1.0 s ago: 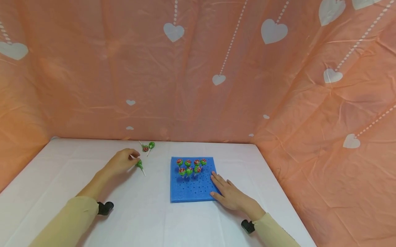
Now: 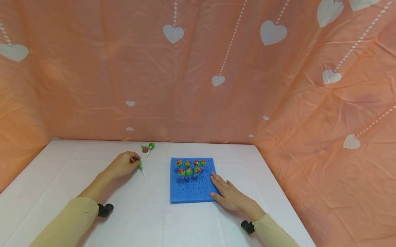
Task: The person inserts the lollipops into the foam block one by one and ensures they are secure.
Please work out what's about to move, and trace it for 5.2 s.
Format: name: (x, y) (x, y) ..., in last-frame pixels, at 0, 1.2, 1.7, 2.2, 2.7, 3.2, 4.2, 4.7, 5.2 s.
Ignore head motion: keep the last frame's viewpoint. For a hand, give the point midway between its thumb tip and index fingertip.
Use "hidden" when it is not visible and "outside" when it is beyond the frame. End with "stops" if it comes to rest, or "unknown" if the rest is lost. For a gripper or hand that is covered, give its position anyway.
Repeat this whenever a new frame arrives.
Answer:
green and red wrapped lollipop: (139, 164) (142, 154) (153, 153) (167, 154) (181, 156) (196, 157) (204, 166) (204, 167) (205, 169)
left hand: (138, 162) (142, 155) (151, 152) (165, 154) (180, 156) (195, 157) (203, 167) stops

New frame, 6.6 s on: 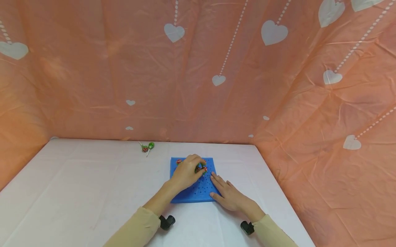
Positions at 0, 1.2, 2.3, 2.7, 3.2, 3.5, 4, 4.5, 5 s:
green and red wrapped lollipop: (145, 149) (145, 149) (145, 147) (145, 148) (144, 144) (146, 143) (151, 147) (159, 157) (168, 170)
left hand: (203, 167) (148, 147) (144, 150) (144, 149) (144, 146) (145, 145) (150, 148) (158, 157) (167, 172)

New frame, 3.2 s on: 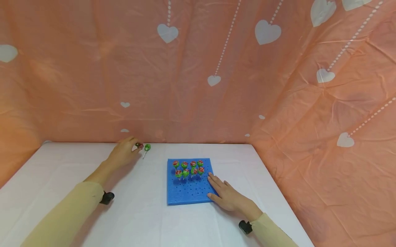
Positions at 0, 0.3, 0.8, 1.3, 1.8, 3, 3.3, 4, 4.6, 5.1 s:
green and red wrapped lollipop: (140, 146) (142, 145) (147, 149) (156, 160) (164, 172) (179, 183) stops
left hand: (139, 148) (141, 147) (146, 150) (154, 160) (163, 174) (178, 186) (178, 187) (178, 187) (179, 186) (174, 179)

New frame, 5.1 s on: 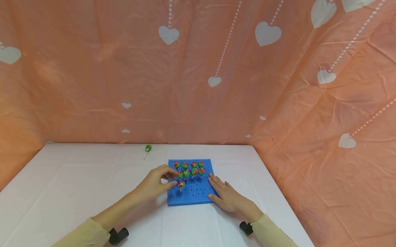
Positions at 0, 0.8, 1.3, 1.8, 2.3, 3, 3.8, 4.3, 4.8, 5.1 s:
green and red wrapped lollipop: (148, 148) (148, 148) (148, 148) (149, 147) (149, 147) (148, 146) (152, 148) (156, 154) (161, 159) (169, 162)
left hand: (175, 180) (151, 152) (145, 144) (145, 144) (147, 145) (146, 145) (150, 149) (155, 155) (159, 161) (167, 164)

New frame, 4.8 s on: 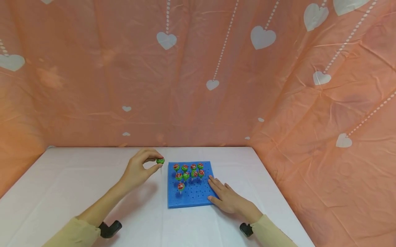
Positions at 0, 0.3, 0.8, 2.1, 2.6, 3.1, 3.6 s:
green and red wrapped lollipop: (160, 161) (168, 164) (179, 168) (187, 183) stops
left hand: (159, 163) (167, 166) (180, 170) (187, 187) stops

